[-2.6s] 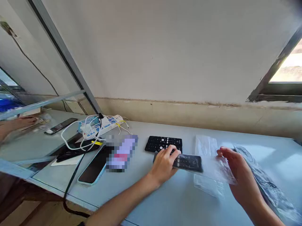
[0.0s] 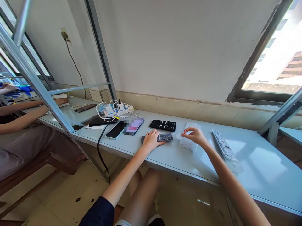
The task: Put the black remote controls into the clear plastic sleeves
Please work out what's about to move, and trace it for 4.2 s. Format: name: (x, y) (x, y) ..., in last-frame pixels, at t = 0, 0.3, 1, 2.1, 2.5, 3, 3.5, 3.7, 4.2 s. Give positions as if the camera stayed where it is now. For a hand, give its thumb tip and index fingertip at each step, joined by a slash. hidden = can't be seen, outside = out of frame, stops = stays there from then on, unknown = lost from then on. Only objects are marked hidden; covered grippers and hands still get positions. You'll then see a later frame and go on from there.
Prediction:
pile of clear plastic sleeves: (190, 138) (190, 138) (190, 138) (190, 138) (190, 138) (190, 138) (190, 138) (190, 138) (199, 135)
left hand: (165, 142)/(160, 137) (164, 143)/(162, 136) (163, 144)/(162, 137) (162, 141)/(161, 135) (162, 143)/(161, 136) (164, 143)/(162, 136) (158, 132)/(158, 132) (150, 127)/(153, 130) (163, 144)/(162, 136)
right hand: (181, 134)/(184, 135) (178, 137)/(178, 138) (180, 139)/(180, 140) (180, 134)/(180, 137) (178, 137)/(177, 140) (180, 139)/(179, 140) (181, 139)/(179, 140) (191, 139)/(188, 140) (190, 133)/(191, 131)

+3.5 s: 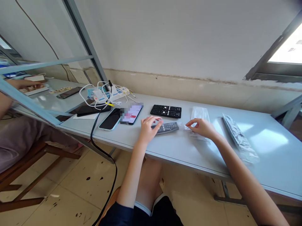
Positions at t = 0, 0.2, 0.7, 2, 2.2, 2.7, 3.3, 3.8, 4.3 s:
black remote control: (163, 129) (163, 129) (162, 129) (160, 130) (160, 130) (162, 130) (159, 117) (174, 107) (166, 108)
clear plastic sleeve: (172, 127) (171, 127) (172, 127) (171, 128) (172, 128) (173, 128) (168, 109) (182, 104) (175, 106)
pile of clear plastic sleeves: (200, 122) (200, 122) (210, 122) (209, 124) (207, 124) (202, 122) (209, 127) stops
left hand: (161, 121)/(162, 121) (152, 116)/(156, 120) (168, 134)/(166, 125) (162, 131)/(164, 126) (162, 131)/(165, 125) (164, 133)/(167, 127) (160, 119)/(162, 108) (177, 111)/(178, 101) (170, 112)/(172, 105)
right hand: (188, 127)/(186, 128) (199, 127)/(196, 128) (199, 120)/(199, 118) (208, 124)/(205, 120) (206, 124)/(202, 119) (193, 126)/(190, 120) (190, 100)/(179, 104) (196, 101)/(186, 103) (191, 104)/(180, 109)

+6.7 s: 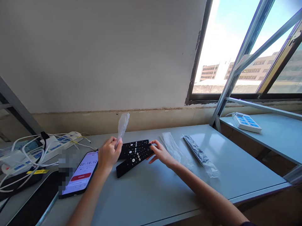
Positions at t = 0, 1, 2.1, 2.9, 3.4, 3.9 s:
black remote control: (135, 161) (132, 162) (120, 168) stops
clear plastic sleeve: (122, 127) (133, 130) (158, 166) (174, 150) (171, 151) (171, 151)
left hand: (119, 139)/(120, 147) (121, 142)/(123, 142) (144, 161)/(146, 156) (103, 144)/(93, 143) (91, 145)/(75, 145) (135, 150)/(136, 147)
right hand: (147, 145)/(148, 145) (144, 165)/(142, 157) (146, 161)/(143, 156) (171, 142)/(170, 139) (170, 139)/(172, 139) (168, 141)/(170, 141)

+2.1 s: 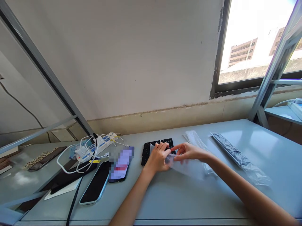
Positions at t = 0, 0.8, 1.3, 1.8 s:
clear plastic sleeve: (184, 164) (201, 149) (198, 150) (198, 150)
left hand: (170, 159)/(171, 154) (133, 142)/(125, 142) (125, 143)/(114, 143) (160, 148)/(160, 145)
right hand: (172, 158)/(168, 154) (197, 141)/(195, 138) (195, 137)/(197, 137) (193, 139)/(195, 139)

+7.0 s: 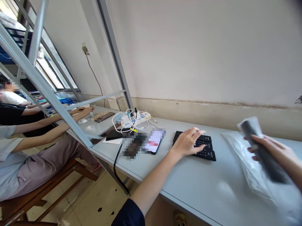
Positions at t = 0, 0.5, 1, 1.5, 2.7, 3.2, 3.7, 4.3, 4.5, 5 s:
black remote control: (263, 154) (229, 171) (199, 139) (195, 136) (205, 141) (234, 171) (224, 147) (192, 170) (188, 167) (187, 159)
clear plastic sleeve: (265, 156) (235, 175) (213, 141) (209, 137) (216, 144) (194, 140) (195, 137) (198, 133) (198, 135) (196, 138)
left hand: (204, 145)/(204, 133) (211, 155)/(204, 149) (183, 139)/(188, 136) (180, 138)/(186, 133) (184, 131)/(186, 131) (176, 125)/(179, 132) unknown
right hand: (248, 136)/(244, 136) (216, 156)/(210, 150) (243, 138)/(235, 138) (240, 140)/(237, 143) (238, 143)/(234, 153) (231, 147)/(226, 144) (228, 161)/(218, 147) (201, 179)/(193, 174) (202, 176)/(188, 170) (202, 170)/(190, 164)

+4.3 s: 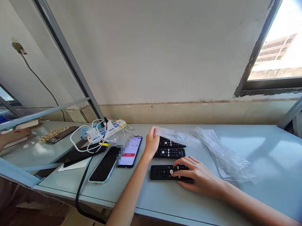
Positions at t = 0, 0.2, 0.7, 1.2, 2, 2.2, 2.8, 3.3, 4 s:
black remote control: (171, 173) (167, 170) (166, 162) (168, 162) (168, 162) (172, 162) stops
clear plastic sleeve: (171, 134) (172, 136) (172, 138) (174, 140) (176, 141) (173, 135) (190, 164) (182, 147) (219, 154)
left hand: (158, 131)/(160, 131) (154, 127)/(156, 128) (153, 137)/(153, 135) (153, 140)/(155, 137) (153, 136)/(156, 134) (155, 129)/(161, 132) (174, 139)/(181, 138) (170, 135)/(172, 135) (176, 143)/(172, 134)
right hand: (179, 181)/(171, 177) (179, 177)/(166, 174) (179, 170)/(168, 168) (182, 168)/(172, 166) (180, 168)/(173, 163) (190, 147)/(186, 154) (192, 153)/(186, 145) (193, 149)/(188, 140) (218, 146)/(217, 146)

